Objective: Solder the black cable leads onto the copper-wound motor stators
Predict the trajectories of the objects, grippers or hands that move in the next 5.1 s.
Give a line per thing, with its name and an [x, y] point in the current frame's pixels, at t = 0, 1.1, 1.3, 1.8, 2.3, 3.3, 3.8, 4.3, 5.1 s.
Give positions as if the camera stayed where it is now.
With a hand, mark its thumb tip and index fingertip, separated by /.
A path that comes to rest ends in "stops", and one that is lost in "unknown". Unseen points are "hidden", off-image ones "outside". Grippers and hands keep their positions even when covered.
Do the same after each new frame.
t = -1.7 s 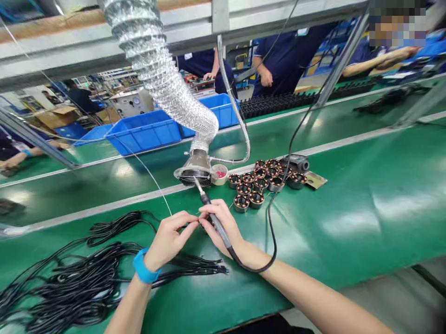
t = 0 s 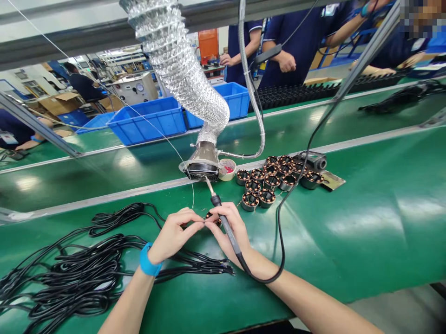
grey soldering iron: [224, 221] [222, 219] [235, 212] [236, 220] [242, 218] [240, 220] [242, 220] [242, 221] [237, 219]
thin solder wire: [181, 160] [171, 180] stops
left hand: [204, 223]/[207, 227] [199, 214]/[198, 218] [199, 211]/[198, 214] stops
right hand: [211, 222]/[211, 213] [213, 214]/[208, 205] [225, 208]/[219, 205] [224, 213]/[217, 217] [227, 211]/[221, 214] [225, 214]/[219, 218] [227, 213]/[220, 216] [228, 214]/[221, 216] [223, 212]/[217, 211]

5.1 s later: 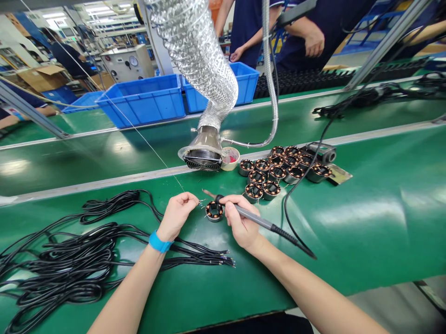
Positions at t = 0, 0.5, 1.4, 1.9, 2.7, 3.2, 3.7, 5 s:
grey soldering iron: [242, 212] [216, 210] [216, 211] [215, 215] [247, 228] [245, 228] [249, 226] [210, 216]
thin solder wire: [167, 168] [167, 170] [167, 171] [166, 175] [162, 176] [162, 177] [162, 177] [169, 175]
copper-wound motor stator: [214, 211] [208, 209] [210, 210] [209, 212] [212, 212] [212, 212] [212, 212] [202, 213]
left hand: [198, 201]/[199, 204] [198, 203]/[197, 208] [202, 208]/[200, 214] [200, 208]/[199, 218] [202, 208]/[197, 217] [203, 208]/[197, 218] [203, 208]/[197, 218] [205, 213]/[202, 214]
right hand: [227, 204]/[220, 202] [206, 211]/[201, 195] [208, 211]/[203, 197] [208, 210]/[199, 201] [231, 220]/[222, 224] [230, 220]/[221, 226] [234, 217]/[224, 221] [208, 213]/[193, 202]

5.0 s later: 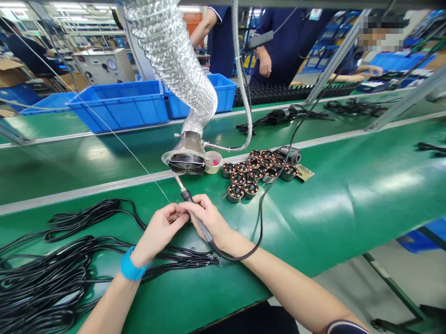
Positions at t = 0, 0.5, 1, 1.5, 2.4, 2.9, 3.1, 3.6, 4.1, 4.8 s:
grey soldering iron: [197, 216] [197, 217] [200, 220] [206, 219] [207, 216] [206, 216] [212, 216] [233, 227] [234, 225] [238, 224]
copper-wound motor stator: [188, 214] [187, 215] [193, 216] [198, 216] stops
black cable with leads: [82, 219] [83, 218] [83, 218] [84, 218] [87, 217] [91, 215] stops
right hand: [194, 214]/[179, 204] [191, 213]/[179, 202] [195, 216]/[183, 206] [196, 219]/[189, 207] [200, 222]/[195, 202] [197, 222]/[195, 202] [202, 217]/[201, 204] [217, 219]/[211, 225] [217, 216]/[211, 223] [221, 215]/[214, 220]

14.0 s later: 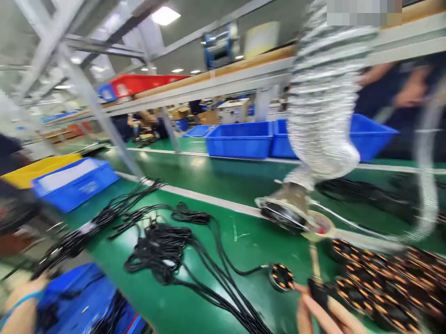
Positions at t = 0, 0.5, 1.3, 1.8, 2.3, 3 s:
grey soldering iron: [322, 302] outside outside outside [375, 331] [312, 322]
thin solder wire: hidden hidden [237, 204] [244, 209] [253, 208] [232, 212]
copper-wound motor stator: [282, 276] [282, 276] [282, 276] [282, 276] [277, 252] [271, 241]
copper-wound motor stator: hidden [366, 309] [366, 309] [366, 309] [362, 306] [290, 294]
right hand: [299, 304]/[299, 292] [313, 331]/[302, 311] outside/[363, 330] [359, 324]/[353, 299] [357, 316]/[354, 295] [297, 310]/[291, 288]

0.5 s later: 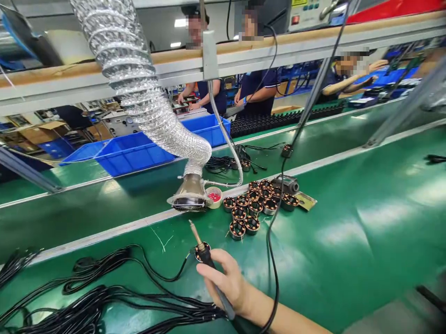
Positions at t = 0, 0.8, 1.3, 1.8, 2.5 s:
grey soldering iron: [214, 276] [242, 259] [242, 248] [242, 239] [217, 265]
thin solder wire: hidden [141, 216] [148, 217] [163, 209] [145, 225]
copper-wound motor stator: [200, 253] [200, 253] [200, 253] [195, 231] [192, 225]
copper-wound motor stator: [238, 230] [238, 230] [238, 230] [235, 230] [204, 257]
right hand: [213, 272]/[199, 268] [238, 254]/[229, 246] [237, 241]/[230, 230] [235, 238]/[231, 226] [210, 265]/[200, 254]

